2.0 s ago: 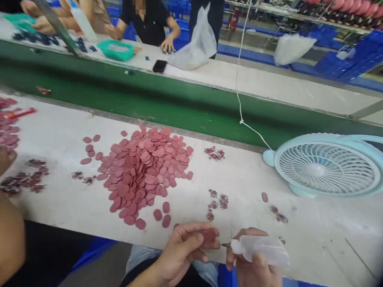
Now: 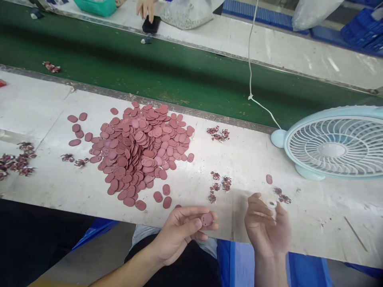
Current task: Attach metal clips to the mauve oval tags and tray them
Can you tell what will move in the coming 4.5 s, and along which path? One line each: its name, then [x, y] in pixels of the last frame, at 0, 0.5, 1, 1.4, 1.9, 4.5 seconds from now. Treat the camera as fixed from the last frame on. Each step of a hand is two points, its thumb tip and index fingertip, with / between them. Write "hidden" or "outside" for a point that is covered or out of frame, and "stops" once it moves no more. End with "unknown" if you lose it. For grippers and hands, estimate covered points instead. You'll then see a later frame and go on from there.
mauve oval tag: [206, 218] [197, 212] [201, 216] [208, 225] [211, 223] hidden
small metal clip: [227, 181] [227, 181] [232, 216] [219, 225] [219, 222] hidden
left hand: [202, 220]/[208, 211] [193, 212]/[200, 205] [198, 218]/[203, 208] [205, 230]/[204, 220] [209, 228]/[208, 233] unknown
right hand: [278, 204]/[264, 193] [228, 191]/[228, 193] [231, 218]/[229, 212] [215, 230]/[209, 219] [215, 228]/[211, 223] [311, 244]/[280, 232]

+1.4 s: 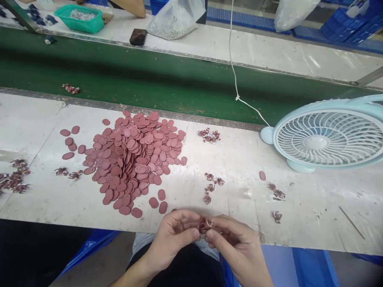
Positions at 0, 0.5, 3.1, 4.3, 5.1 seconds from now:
translucent glue bottle: [250, 194] [250, 194] [250, 194] [259, 251] [267, 256]
mauve oval tag: [162, 195] [162, 195] hidden [210, 232] [210, 232]
left hand: [199, 232]/[199, 221] [203, 229]/[202, 233] unknown
right hand: [208, 231]/[203, 220] [208, 228]/[204, 224] [305, 237]/[274, 227] [240, 245]/[244, 231] [253, 250]/[250, 232]

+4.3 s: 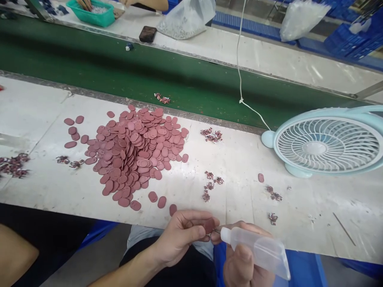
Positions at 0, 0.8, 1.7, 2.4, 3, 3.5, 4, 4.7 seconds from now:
translucent glue bottle: [256, 247] [264, 251] hidden hidden hidden hidden hidden [247, 191]
mauve oval tag: [209, 226] [210, 225] [208, 223] [169, 199] [148, 201] [146, 204] [163, 206] [198, 218]
small metal clip: [219, 180] [219, 180] [219, 180] [219, 180] [219, 180] [219, 180] [219, 180] [208, 226]
bunch of metal clips: [162, 99] [162, 99] [162, 99] [162, 99] [211, 113] [205, 132] [217, 154] [217, 154]
left hand: [206, 229]/[212, 215] [206, 230]/[213, 217] [207, 227]/[213, 215] [173, 198]/[180, 193] [152, 199]/[158, 192] [150, 202]/[158, 194] [163, 203]/[171, 197] [193, 222]/[196, 209]
right hand: [238, 239]/[243, 226] [252, 243]/[249, 227] unknown

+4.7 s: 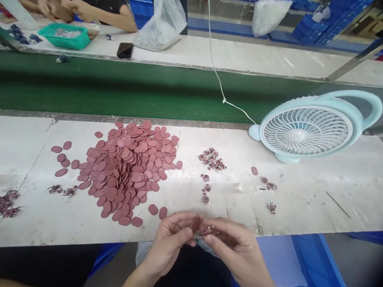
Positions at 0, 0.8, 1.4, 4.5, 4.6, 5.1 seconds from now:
mauve oval tag: [196, 225] [207, 230] [209, 229] hidden hidden hidden
left hand: [193, 228]/[196, 215] [206, 233]/[203, 241] [207, 232]/[206, 240] unknown
right hand: [208, 235]/[203, 226] [209, 235]/[208, 233] [211, 234]/[211, 231] [234, 230]/[234, 228] [234, 230]/[234, 228] [237, 231]/[238, 231]

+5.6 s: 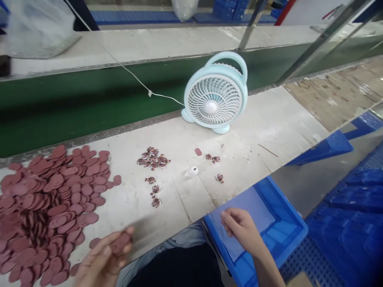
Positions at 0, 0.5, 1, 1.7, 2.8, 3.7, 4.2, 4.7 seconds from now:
translucent glue bottle: [191, 173] [191, 173] [193, 230] [196, 230] [199, 178] stops
mauve oval tag: [120, 243] [149, 236] [160, 235] [159, 234] [135, 235] [142, 238] stops
small metal clip: [156, 203] [156, 203] [156, 203] [156, 203] [156, 203] [148, 231] [151, 230] [151, 227]
left hand: [115, 241]/[119, 233] [143, 241]/[148, 226] [156, 239]/[161, 223] [154, 240]/[162, 222] [130, 240]/[135, 228] [138, 245]/[138, 233] [140, 243]/[142, 248] [139, 240]/[142, 246]
right hand: [219, 210]/[223, 225] [195, 171]/[184, 176] [173, 237]/[176, 218] [170, 237]/[174, 219] [176, 194]/[171, 192] [143, 242]/[137, 236] [143, 244]/[139, 237] [143, 241]/[141, 234]

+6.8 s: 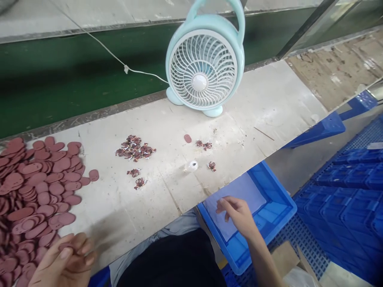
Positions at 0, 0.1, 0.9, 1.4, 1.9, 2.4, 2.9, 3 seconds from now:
translucent glue bottle: [190, 167] [190, 167] [177, 197] [159, 215] [168, 205] [175, 197] [163, 214] [161, 216]
mauve oval tag: [73, 250] hidden hidden hidden hidden [122, 212] hidden hidden
left hand: [85, 241]/[78, 238] [100, 242]/[93, 227] [126, 238]/[136, 213] [123, 236]/[131, 207] [110, 218]/[120, 205] [130, 212]/[131, 203] [141, 229]/[157, 225] [141, 232]/[159, 231]
right hand: [219, 199]/[216, 206] [223, 198]/[215, 212] [176, 185]/[162, 192] [151, 211]/[140, 220] unknown

